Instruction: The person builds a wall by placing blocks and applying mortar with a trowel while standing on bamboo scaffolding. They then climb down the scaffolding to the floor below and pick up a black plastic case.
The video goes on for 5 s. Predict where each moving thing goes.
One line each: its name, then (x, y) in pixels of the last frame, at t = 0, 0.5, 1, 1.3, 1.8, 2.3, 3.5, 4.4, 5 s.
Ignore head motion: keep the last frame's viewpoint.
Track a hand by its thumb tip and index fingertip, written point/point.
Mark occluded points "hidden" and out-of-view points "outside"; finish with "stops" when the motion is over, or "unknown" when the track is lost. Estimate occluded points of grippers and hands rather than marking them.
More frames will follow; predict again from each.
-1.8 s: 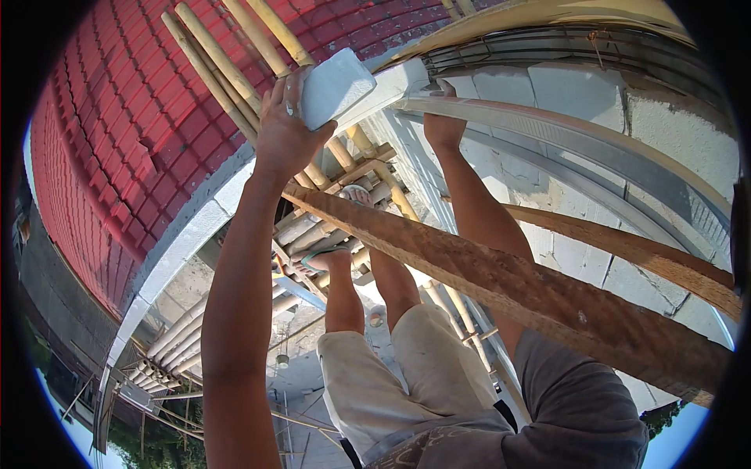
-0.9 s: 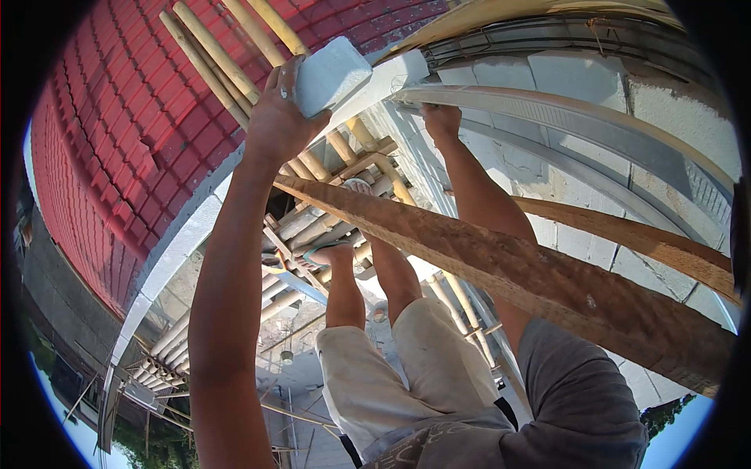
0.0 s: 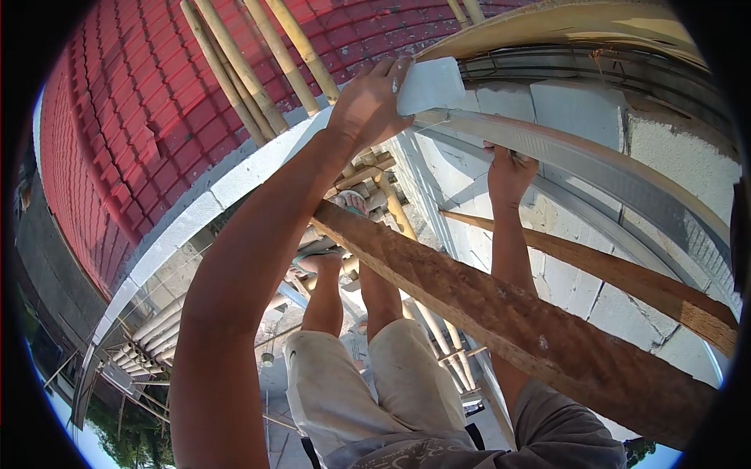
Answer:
thin metal marking nail: hidden hidden hidden hidden hidden hidden (439, 219) (399, 117) hidden
left hand: (411, 108)/(410, 54) (418, 111)/(414, 59) (410, 116)/(411, 57) (380, 129)/(390, 72) (393, 124)/(390, 71) (393, 121)/(386, 71) (396, 123)/(385, 72) (400, 121)/(414, 101) (449, 84)/(432, 66)
right hand: (499, 132)/(497, 127) (493, 88)/(500, 92) (506, 91)/(509, 94) (504, 100)/(513, 102) (517, 107)/(526, 108) (519, 107)/(519, 109) (427, 206)/(429, 194) (400, 126)/(411, 111) (491, 99)/(488, 95)

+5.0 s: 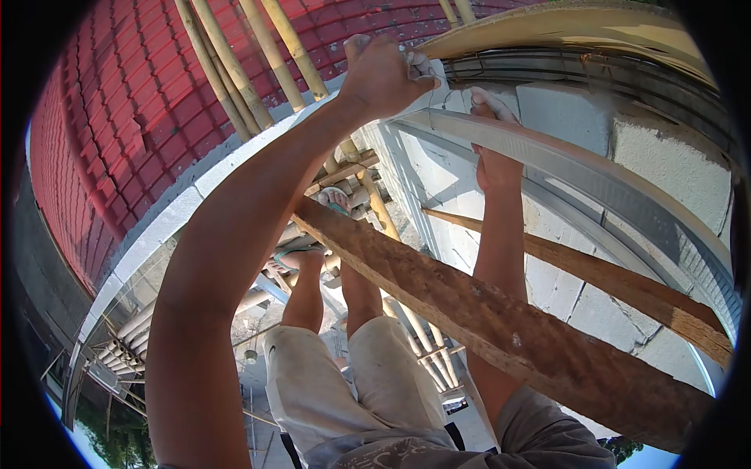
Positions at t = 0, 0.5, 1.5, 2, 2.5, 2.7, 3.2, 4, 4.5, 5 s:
left hand: (434, 84)/(418, 66) (454, 83)/(451, 75) (413, 149)/(428, 136) (441, 92)/(432, 88) (413, 88)/(405, 78) (231, 100)/(228, 98) (242, 329)/(242, 324) (249, 389)/(254, 380) (264, 407)/(268, 399) (282, 426)/(286, 416)
right hand: (475, 100)/(473, 95) (480, 124)/(488, 120) (421, 141)/(426, 139) (474, 121)/(469, 120) (457, 144)/(458, 144) (439, 149)/(439, 146) (423, 182)/(434, 170) (367, 263)/(367, 246) (383, 281)/(386, 262) (403, 176)/(408, 157)

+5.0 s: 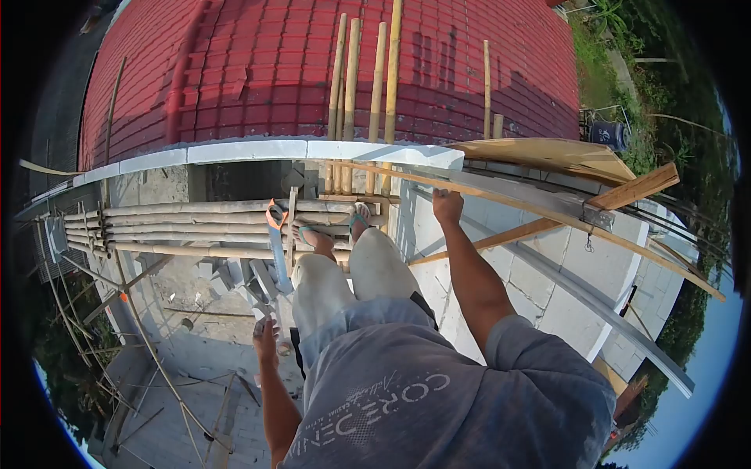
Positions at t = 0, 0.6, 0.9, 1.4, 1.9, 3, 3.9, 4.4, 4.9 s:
small white concrete block: (437, 157) (437, 157) (432, 158) (427, 152) (418, 129) (313, 235) (365, 200) (391, 214) (360, 182)
left hand: (268, 316)/(271, 315) (283, 341)/(285, 339) (289, 332)/(291, 330) (296, 322)/(296, 321) (361, 163)/(357, 130) (297, 236)/(296, 233) (329, 286)/(320, 281) (316, 275)/(313, 267) (315, 274)/(312, 266)
right hand: (436, 187)/(441, 181) (430, 145)/(457, 140) (428, 145)/(452, 138) (427, 149)/(454, 141) (438, 133)/(446, 128) (363, 228)/(367, 216) (361, 207)/(385, 192) (387, 217)/(408, 212) (368, 193)/(371, 174)

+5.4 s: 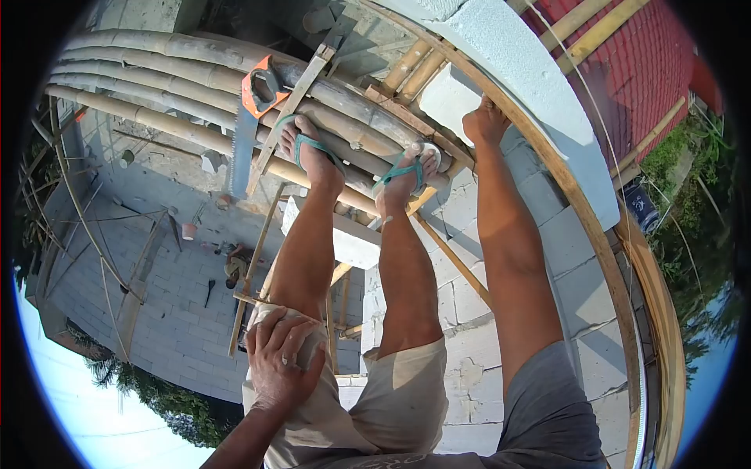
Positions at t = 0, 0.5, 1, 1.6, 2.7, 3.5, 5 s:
small white concrete block: (454, 101) (470, 107) stops
left hand: (317, 346)/(313, 325) (326, 347)/(318, 327) (226, 393)/(230, 371) (286, 406)/(291, 395) (235, 396)/(241, 384) (274, 397)/(279, 385) (110, 334)/(120, 324)
right hand: (474, 110)/(490, 81) (422, 170)/(438, 156) (552, 346)/(554, 309) (583, 370)/(590, 335) unknown

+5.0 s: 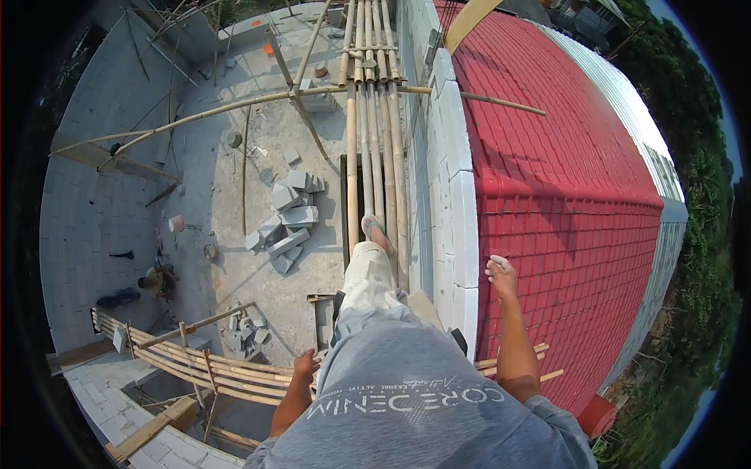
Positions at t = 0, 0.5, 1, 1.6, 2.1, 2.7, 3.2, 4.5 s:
trowel with wooden handle: (370, 62) (370, 62) (370, 62) (370, 62) (370, 62) (370, 62) (359, 62) outside
left hand: (313, 345)/(314, 346) (286, 247)/(287, 252) (277, 186)/(277, 192) (282, 160)/(282, 169) (305, 112)/(306, 119) (311, 28)/(310, 35) (371, 34)/(355, 47) outside
right hand: (490, 261)/(491, 255) (483, 194)/(484, 194) (458, 198)/(458, 201) (458, 82)/(459, 84) (420, 32)/(421, 35) outside (353, 52)/(357, 56) outside

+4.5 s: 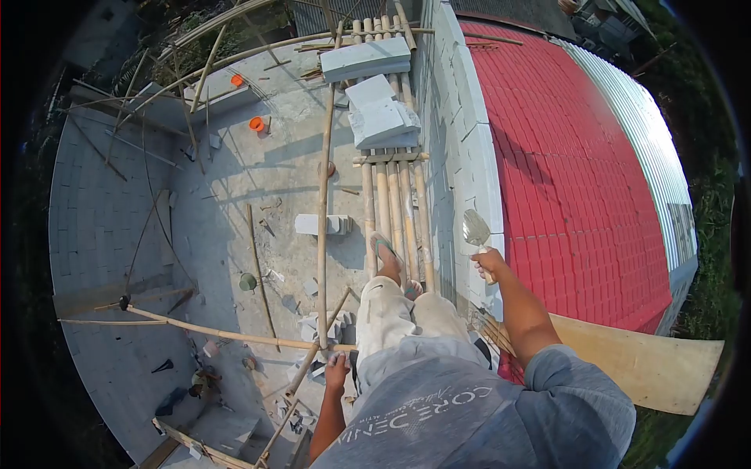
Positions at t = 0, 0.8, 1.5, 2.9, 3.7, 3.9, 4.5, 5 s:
trowel with wooden handle: (478, 236) (479, 210) (480, 118) (455, 72) (445, 19) (454, 11) (432, 6) outside
left hand: (343, 350)/(345, 350) (291, 215)/(292, 218) (315, 203)/(317, 208) (281, 167)/(283, 174) outside outside outside outside
right hand: (471, 253)/(476, 250) (470, 224)/(477, 223) (470, 122)/(477, 126) (447, 72)/(453, 75) (438, 13)/(443, 18) (444, 7)/(450, 10) outside/(428, 3) outside

